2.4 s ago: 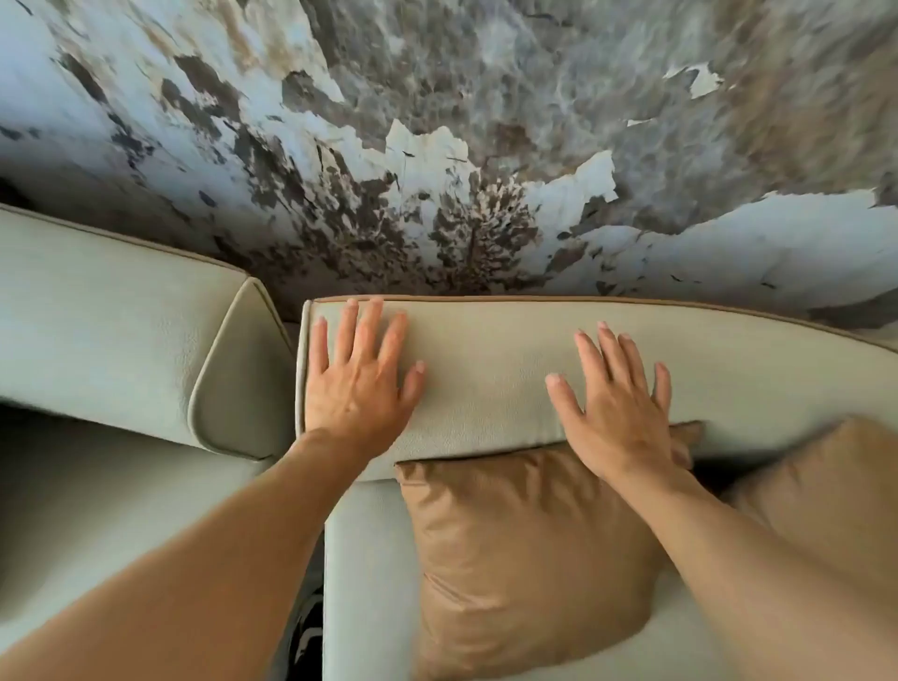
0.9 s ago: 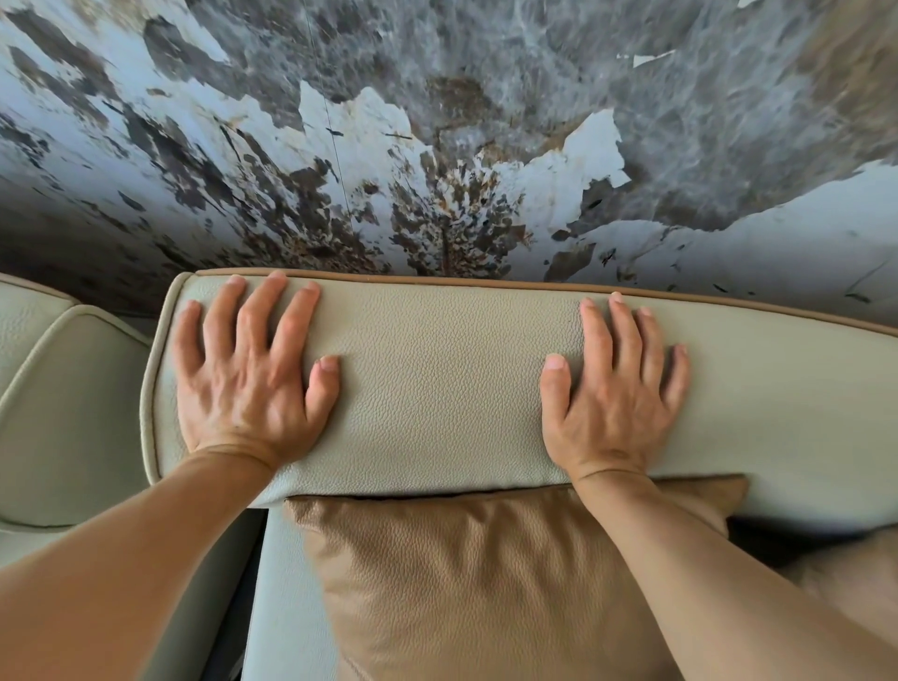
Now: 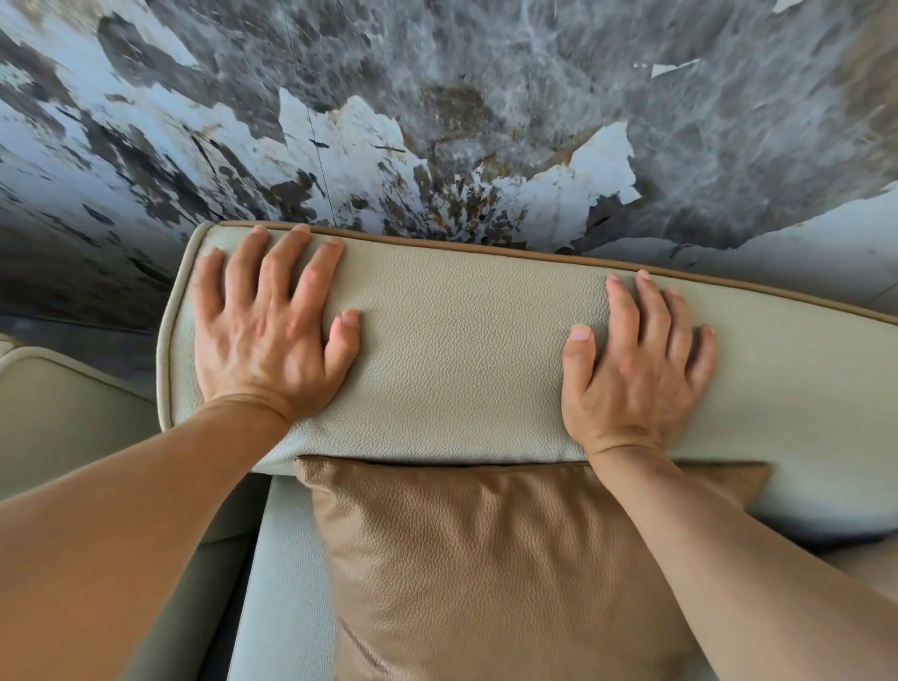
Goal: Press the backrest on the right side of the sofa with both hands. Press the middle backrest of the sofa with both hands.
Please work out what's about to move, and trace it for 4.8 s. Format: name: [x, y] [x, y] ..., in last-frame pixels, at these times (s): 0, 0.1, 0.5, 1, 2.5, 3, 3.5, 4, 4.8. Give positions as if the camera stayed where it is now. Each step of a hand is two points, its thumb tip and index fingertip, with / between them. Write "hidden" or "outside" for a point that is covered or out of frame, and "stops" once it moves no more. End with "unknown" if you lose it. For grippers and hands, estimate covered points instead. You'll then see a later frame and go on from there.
beige leather chaise sofa section: [547, 449] [545, 446] [546, 433] [552, 419] [569, 385] [593, 396] [503, 430] stops
left hand: [346, 299]/[317, 236] [349, 296]/[322, 233] [359, 280]/[332, 218] [371, 257]/[345, 199] [399, 207]/[380, 162] [398, 209]/[382, 165] [305, 262]/[315, 201] outside outside
right hand: [583, 325]/[625, 278] [585, 321]/[625, 275] [588, 309]/[630, 264] [592, 292]/[632, 250] [605, 247]/[642, 214] [600, 258]/[644, 228] [510, 348]/[576, 299] [275, 621]/[401, 493] outside/[186, 666]

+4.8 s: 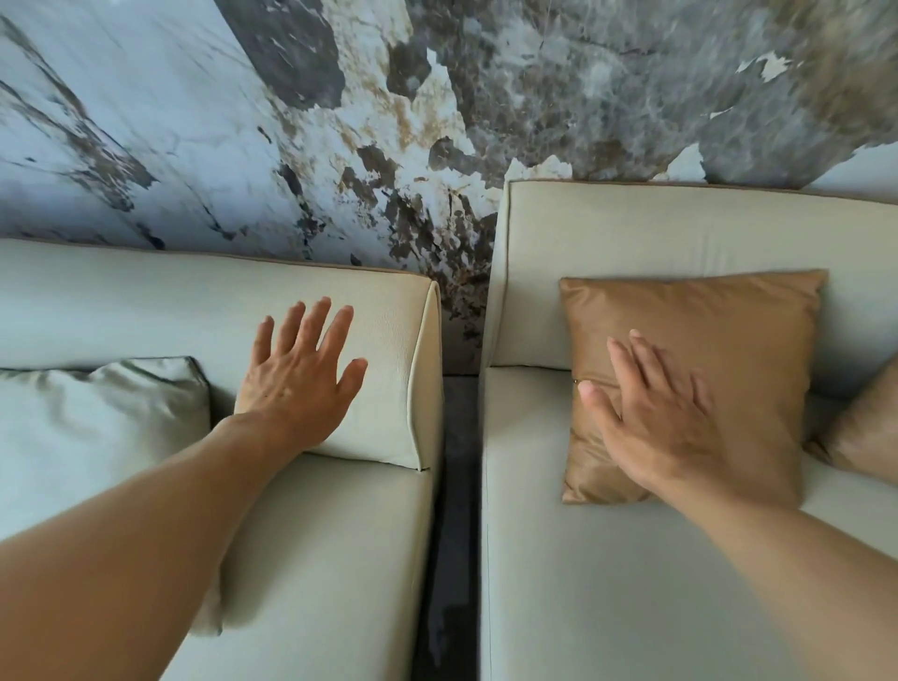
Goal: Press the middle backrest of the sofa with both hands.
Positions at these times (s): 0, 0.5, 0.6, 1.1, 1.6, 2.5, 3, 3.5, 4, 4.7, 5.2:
beige leather sofa section with curved armrest: [239, 463] [239, 463] [239, 463] [239, 463] [209, 381] [254, 360] [278, 349] [293, 349] [307, 346] [324, 349] [311, 351]
left hand: [358, 357]/[341, 302] [204, 351]/[189, 288] [177, 343]/[162, 279] [134, 308]/[137, 263] [184, 300]/[181, 268] [204, 270]/[194, 240] [216, 252]/[205, 224] [222, 243]/[209, 215] [228, 233]/[215, 206] [233, 224]/[217, 199] [237, 229]/[222, 202]
right hand: [590, 382]/[614, 335] [448, 360]/[477, 314] [417, 352]/[450, 307] [286, 313]/[332, 277] [307, 316]/[345, 282] [321, 277]/[353, 244] [332, 256]/[358, 224] [335, 243]/[359, 211] [339, 231]/[361, 200] [341, 221]/[363, 190] [340, 223]/[361, 193]

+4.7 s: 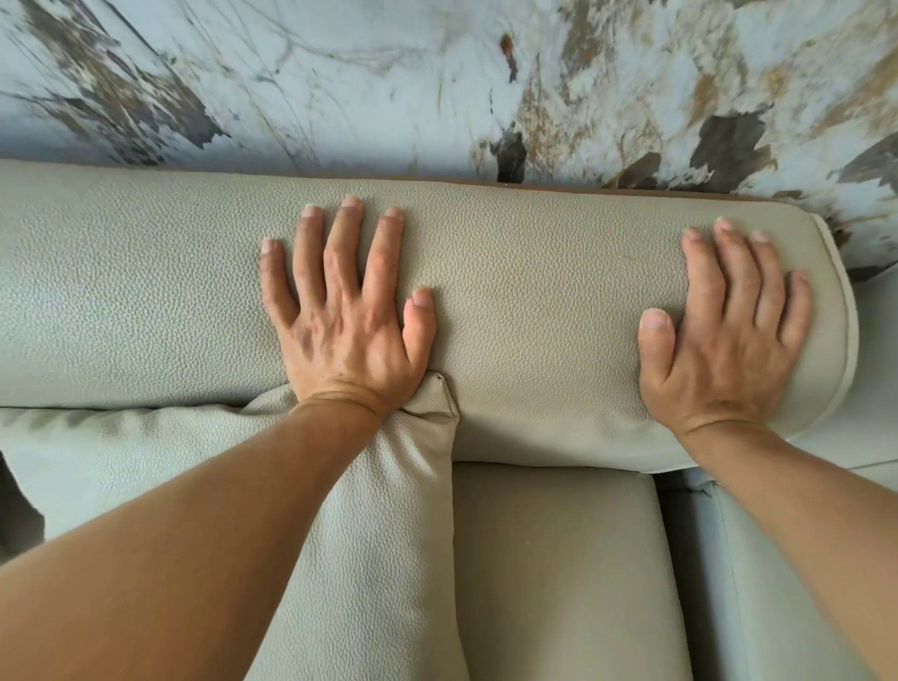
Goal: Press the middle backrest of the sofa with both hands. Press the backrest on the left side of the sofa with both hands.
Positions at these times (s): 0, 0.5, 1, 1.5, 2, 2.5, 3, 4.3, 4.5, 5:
beige leather sofa section with curved armrest: [463, 428] [432, 416] [422, 410] [350, 409] [180, 437] [180, 437] [180, 437] [72, 422] [74, 416] [77, 399]
left hand: [414, 280]/[375, 212] [416, 288]/[381, 219] [422, 292]/[386, 222] [336, 322]/[344, 240] outside outside outside outside outside outside
right hand: [659, 298]/[708, 228] [656, 303]/[704, 233] [658, 299]/[709, 234] [640, 320]/[705, 276] [197, 377]/[325, 286] outside outside outside outside outside

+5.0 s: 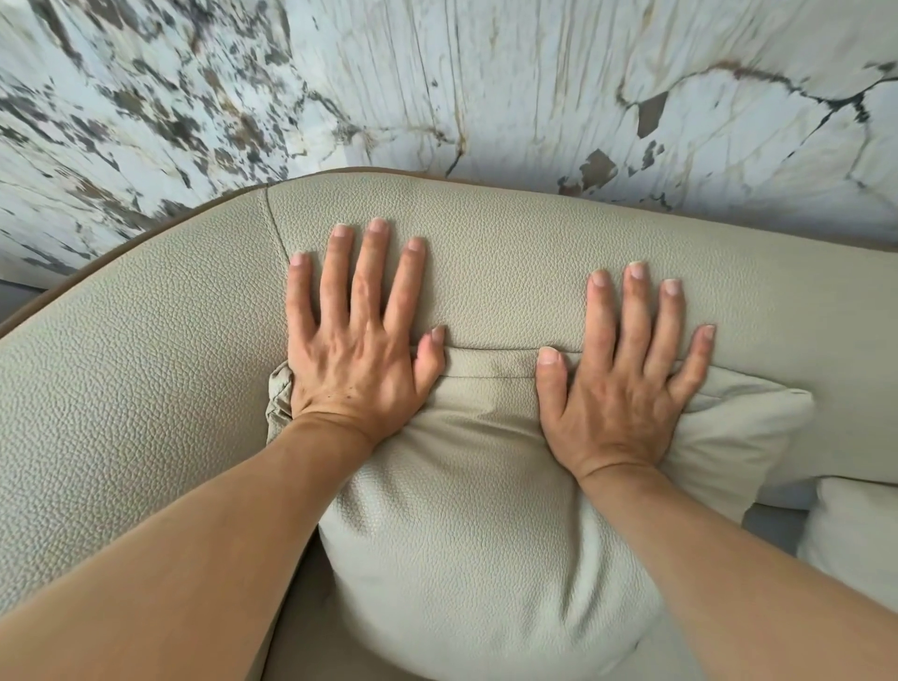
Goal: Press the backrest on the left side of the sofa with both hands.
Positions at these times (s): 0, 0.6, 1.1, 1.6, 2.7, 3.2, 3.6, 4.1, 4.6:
beige leather sofa section with curved armrest: [491, 428] [491, 407] [492, 395] [473, 395] [523, 547] [523, 547] [523, 547] [523, 547] [538, 577]
left hand: [432, 316]/[400, 232] [437, 286]/[409, 205] [439, 272]/[412, 194] [439, 274]/[414, 193] [417, 298]/[429, 220] [206, 433]/[318, 376] outside outside outside
right hand: [553, 340]/[611, 271] [552, 312]/[609, 245] [553, 298]/[611, 233] [549, 301]/[609, 232] [576, 462]/[678, 425] outside outside outside outside

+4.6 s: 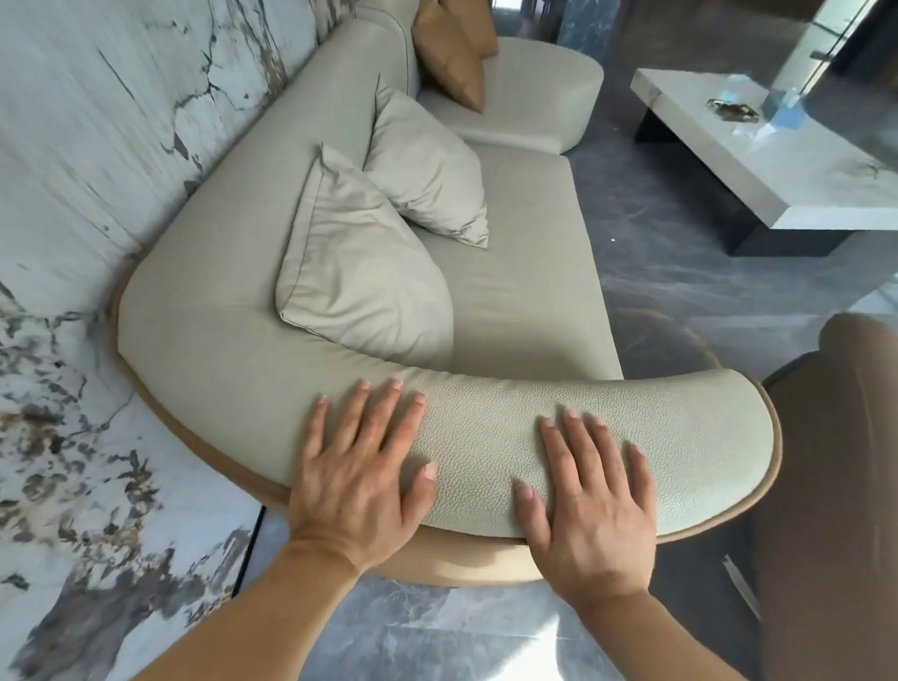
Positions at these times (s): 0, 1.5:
beige leather sofa section with curved armrest: [428, 309] [432, 282]
left hand: [422, 467]/[410, 409] [424, 375]/[415, 326]
right hand: [524, 476]/[549, 426] [512, 385]/[538, 345]

